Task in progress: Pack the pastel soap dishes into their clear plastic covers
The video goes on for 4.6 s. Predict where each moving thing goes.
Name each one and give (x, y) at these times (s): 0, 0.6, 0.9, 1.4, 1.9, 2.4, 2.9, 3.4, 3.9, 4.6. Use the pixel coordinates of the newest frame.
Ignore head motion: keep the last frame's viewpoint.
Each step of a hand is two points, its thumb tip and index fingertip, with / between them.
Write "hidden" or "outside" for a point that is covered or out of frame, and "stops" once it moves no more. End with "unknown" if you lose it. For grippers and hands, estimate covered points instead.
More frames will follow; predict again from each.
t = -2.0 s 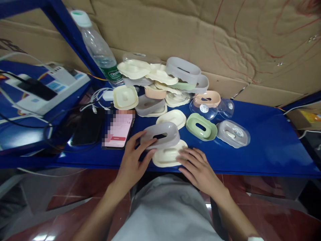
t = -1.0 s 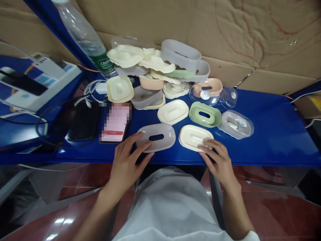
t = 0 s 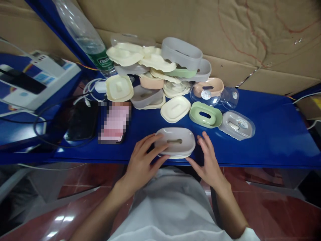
gray slotted soap dish insert: (175, 141) (166, 139) (172, 145) (171, 145) (166, 142) (168, 144) (169, 143) (162, 138) (145, 127) (145, 127)
cream soap dish base: (177, 156) (177, 156) (173, 145) (173, 144) (168, 142) (169, 143) (169, 143) (163, 137) (147, 126) (147, 126)
green slotted soap dish insert: (206, 115) (206, 115) (206, 115) (206, 115) (202, 117) (203, 130) (202, 127) (200, 130) (188, 139) (182, 145)
cream soap dish base: (176, 109) (176, 109) (176, 109) (176, 109) (176, 109) (176, 109) (176, 109) (176, 109) (176, 109) (189, 120)
left hand: (164, 155)/(167, 146) (156, 153)/(159, 145) (165, 160)/(168, 152) (165, 158)/(167, 150) (161, 157)/(163, 149) (160, 156)/(162, 149) (160, 156)/(162, 149) (155, 151)/(157, 145) (172, 158)/(180, 148) (170, 158)/(176, 154)
right hand: (189, 159)/(197, 140) (188, 159)/(192, 141) (189, 159)/(185, 144) (188, 158)/(184, 143) (201, 135)/(201, 125) (216, 142)/(215, 138) (207, 139)/(208, 126) (207, 145)/(206, 136) (199, 150)/(195, 136) (196, 133)/(191, 126)

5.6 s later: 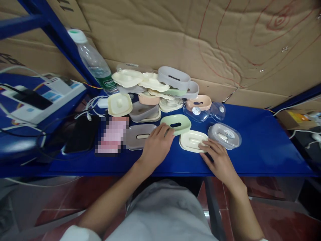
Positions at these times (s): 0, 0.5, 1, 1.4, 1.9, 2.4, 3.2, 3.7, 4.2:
gray slotted soap dish insert: (139, 137) (143, 140) (160, 143) (158, 145) (162, 144) (164, 150) (164, 147) (165, 148) (264, 136)
cream soap dish base: (142, 137) (144, 139) (162, 143) hidden hidden hidden hidden hidden hidden
clear plastic cover with sticker: (196, 112) (196, 111) (185, 145) (161, 144) (164, 142) (165, 147) (165, 145) (166, 146) (265, 134)
left hand: (173, 136)/(176, 132) (146, 157)/(151, 147) (154, 157)/(150, 137) (154, 159)/(153, 139) (155, 158)/(154, 139) (156, 159)/(157, 139) (155, 159)/(156, 140) (157, 160)/(156, 139) (156, 157)/(159, 141)
right hand: (201, 154)/(198, 146) (200, 120)/(200, 106) (195, 155)/(193, 135) (176, 156)/(167, 141) (178, 154)/(166, 144) (178, 157)/(170, 145) (176, 158)/(170, 145) (176, 159)/(171, 146) (251, 148)/(277, 138)

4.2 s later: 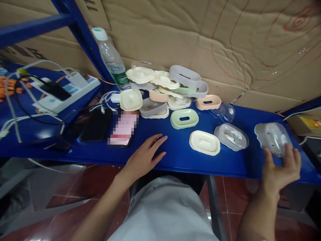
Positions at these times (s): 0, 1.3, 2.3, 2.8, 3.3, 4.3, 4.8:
gray slotted soap dish insert: (273, 139) (262, 142) stops
green slotted soap dish insert: (184, 118) (190, 140) (189, 140) (189, 140) (189, 140) (180, 138) (179, 139)
cream soap dish base: (205, 143) (190, 150) (189, 140) (189, 140) (189, 140) (181, 139) (179, 140)
clear plastic cover with sticker: (274, 138) (264, 141) stops
left hand: (163, 152)/(167, 137) (181, 151)/(183, 149) (111, 125)/(90, 116) unknown
right hand: (259, 151)/(288, 143) (197, 153)/(195, 142) (196, 155)/(190, 146) (196, 154)/(191, 145) (196, 154)/(190, 145) (213, 115)/(223, 110) (220, 113)/(230, 108)

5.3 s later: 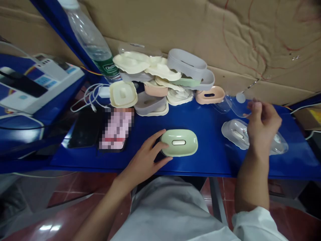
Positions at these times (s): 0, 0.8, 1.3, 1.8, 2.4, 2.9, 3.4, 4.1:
green slotted soap dish insert: (179, 143) (177, 146) (178, 143) (183, 142) (200, 133) (206, 129) stops
clear plastic cover with sticker: (241, 104) (172, 146) (177, 141) (183, 141) (201, 131) (207, 127) stops
cream soap dish base: (123, 94) (123, 94) (123, 94) (123, 94) (132, 95) (155, 126) (176, 146) (183, 148)
left hand: (169, 156)/(168, 148) (169, 158)/(169, 133) (169, 159)/(171, 135) (168, 153)/(168, 132) (146, 112)/(152, 105) (145, 140)/(148, 140) (162, 146)/(160, 144) (177, 162)/(181, 147)
right hand: (258, 107)/(255, 100) (187, 164)/(182, 153) (190, 157)/(185, 146) (192, 152)/(191, 138) (196, 149)/(204, 132) (199, 146)/(206, 129) (194, 157)/(195, 146) (196, 160)/(192, 151)

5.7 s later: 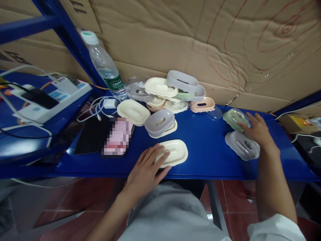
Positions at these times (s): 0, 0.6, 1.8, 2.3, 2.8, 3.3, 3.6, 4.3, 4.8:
gray slotted soap dish insert: (160, 122) (160, 122) (174, 155) (174, 157) (172, 157) (175, 161) (174, 161) (176, 160) (268, 118)
clear plastic cover with sticker: (138, 88) (138, 88) (138, 88) (136, 87) (132, 69) (176, 157) (173, 158) (175, 158) (268, 117)
left hand: (168, 165)/(171, 154) (164, 168)/(168, 153) (166, 170)/(169, 151) (166, 170)/(169, 154) (165, 171)/(166, 150) (165, 173)/(160, 141) (164, 172)/(164, 146) (165, 171)/(166, 146) (165, 164)/(169, 148)

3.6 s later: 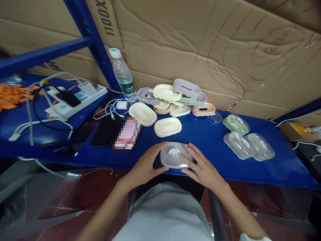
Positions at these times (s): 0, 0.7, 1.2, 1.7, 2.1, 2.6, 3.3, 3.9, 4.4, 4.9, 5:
gray slotted soap dish insert: (177, 156) (178, 156) (265, 123) (251, 124) stops
cream soap dish base: (168, 127) (168, 127) (168, 127) (172, 134) (173, 142) (172, 142) (168, 147) (172, 150) (173, 150) (173, 146) (172, 146)
clear plastic cover with sticker: (176, 155) (177, 154) (266, 122) (251, 123) stops
cream soap dish base: (167, 92) (167, 92) (167, 92) (167, 92) (167, 92) (166, 93) (181, 140) (174, 141) (175, 141) (184, 136) (182, 137)
left hand: (167, 167)/(167, 144) (167, 166)/(169, 143) (167, 160)/(172, 146) (167, 147)/(169, 138) (166, 151)/(168, 147) (166, 152)/(169, 144) (166, 155)/(166, 132) (165, 152)/(167, 144) (165, 151)/(168, 144) (166, 151)/(169, 138) (166, 151)/(169, 136)
right hand: (184, 169)/(179, 155) (183, 170)/(179, 154) (263, 128)/(272, 121) (253, 119)/(253, 117) (181, 134)/(176, 127) (173, 100)/(172, 96) (189, 153)/(185, 147) (183, 155)/(178, 150) (184, 156)/(178, 151) (190, 148)/(188, 143) (189, 149)/(187, 143)

